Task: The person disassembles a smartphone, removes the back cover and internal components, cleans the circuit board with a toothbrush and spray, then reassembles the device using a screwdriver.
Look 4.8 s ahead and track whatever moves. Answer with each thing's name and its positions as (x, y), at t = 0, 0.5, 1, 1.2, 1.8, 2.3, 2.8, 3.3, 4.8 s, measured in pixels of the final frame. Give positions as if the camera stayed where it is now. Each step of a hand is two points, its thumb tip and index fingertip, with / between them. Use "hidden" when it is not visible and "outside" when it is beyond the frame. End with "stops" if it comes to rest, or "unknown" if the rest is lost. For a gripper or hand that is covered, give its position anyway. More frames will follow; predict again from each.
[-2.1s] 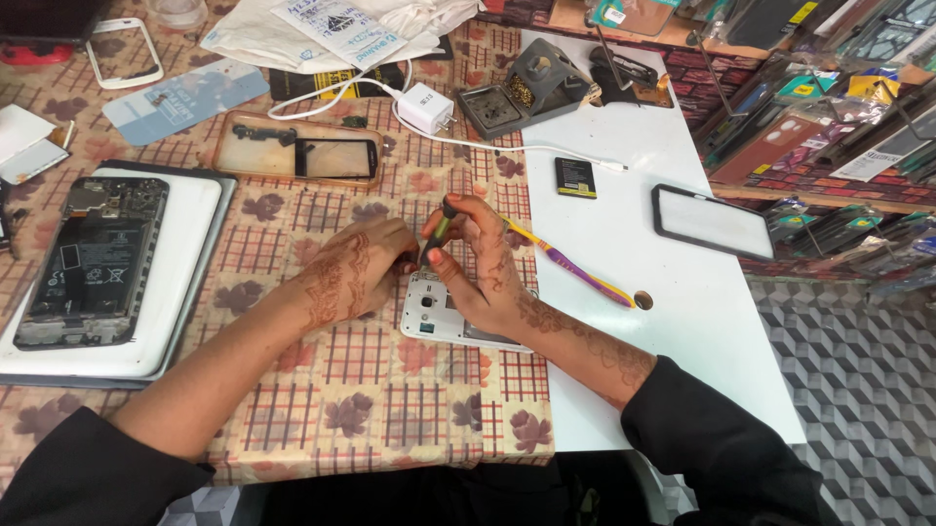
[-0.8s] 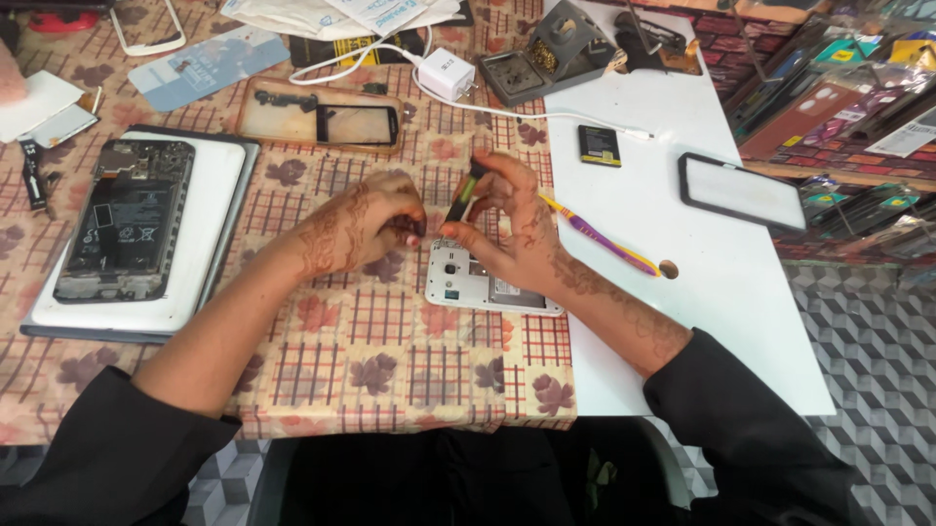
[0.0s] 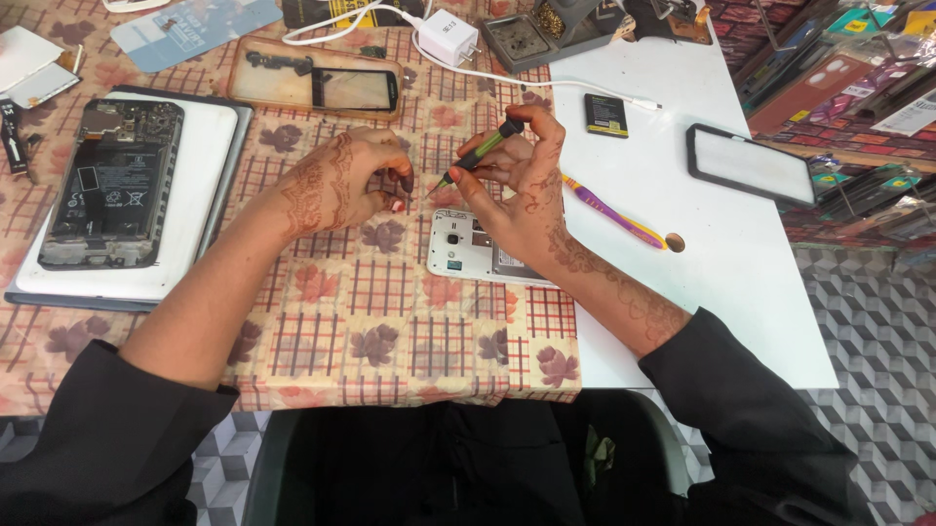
black and green precision screwdriver: (475, 155) (475, 155) (541, 138) (564, 189) (548, 215) (542, 218) (541, 218) (571, 199) (533, 232)
left hand: (388, 208)/(400, 179) (374, 192)/(393, 167) (402, 198)/(417, 178) (420, 210)/(433, 192) (452, 296)/(483, 232) (454, 294)/(479, 245) (460, 312)/(493, 283) (454, 308)/(487, 286) (447, 285)/(474, 243)
right hand: (462, 176)/(509, 113) (463, 174)/(514, 109) (523, 162)/(593, 81) (550, 202)/(623, 126) (532, 229)/(593, 153) (528, 233)/(585, 158) (526, 235)/(582, 159) (556, 212)/(635, 145) (524, 254)/(572, 188)

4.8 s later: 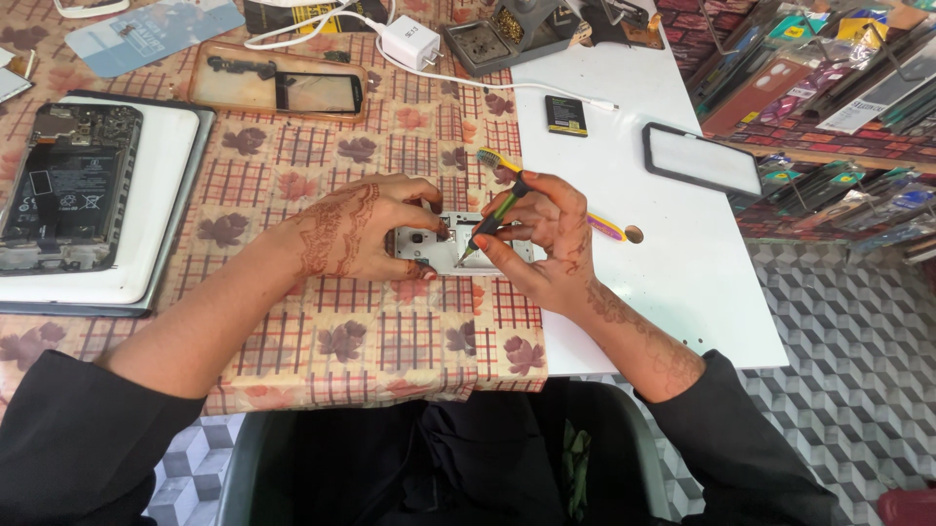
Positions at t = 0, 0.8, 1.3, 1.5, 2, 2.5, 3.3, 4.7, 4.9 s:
black and green precision screwdriver: (493, 221) (483, 240) (484, 247) (482, 245) (482, 240) (486, 241) (484, 233) (482, 242) (486, 243)
right hand: (486, 243)/(526, 177) (481, 262)/(499, 217) (473, 278)/(506, 223) (473, 268)/(500, 224) (484, 259)/(513, 217) (476, 262)/(515, 219) (485, 256)/(517, 206) (480, 255)/(503, 217) (477, 269)/(514, 220)

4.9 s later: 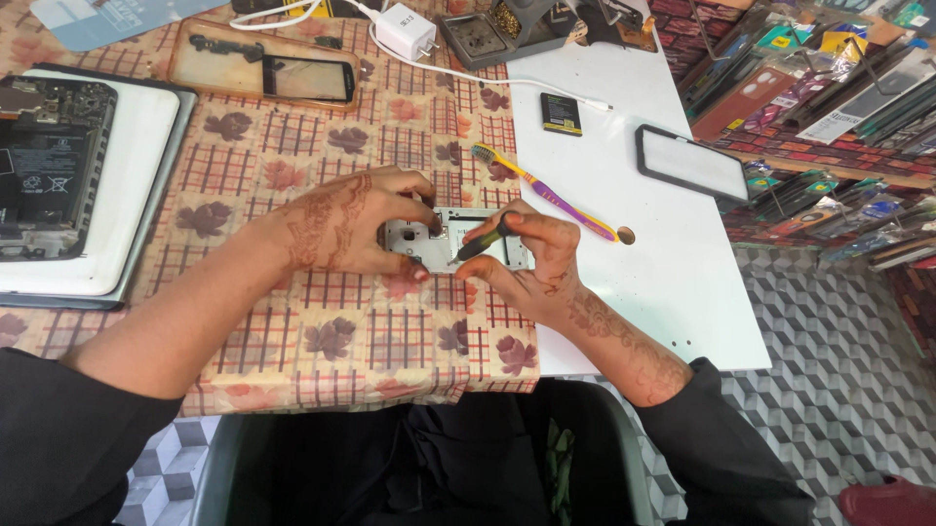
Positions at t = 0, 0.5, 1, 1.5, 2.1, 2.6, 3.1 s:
black and green precision screwdriver: (481, 243) (484, 236) (495, 202) (467, 219) (469, 223) (484, 237) (485, 236)
left hand: (409, 272)/(429, 230) (299, 152)/(321, 137) (344, 199)/(362, 180) (351, 197)/(374, 178) (377, 202)/(385, 185) (405, 225)/(416, 213) (404, 223)/(415, 208)
right hand: (470, 268)/(511, 220) (470, 264)/(492, 231) (495, 214)/(522, 185) (477, 233)/(491, 225) (480, 232)/(496, 204) (496, 238)/(512, 224) (495, 239)/(513, 223)

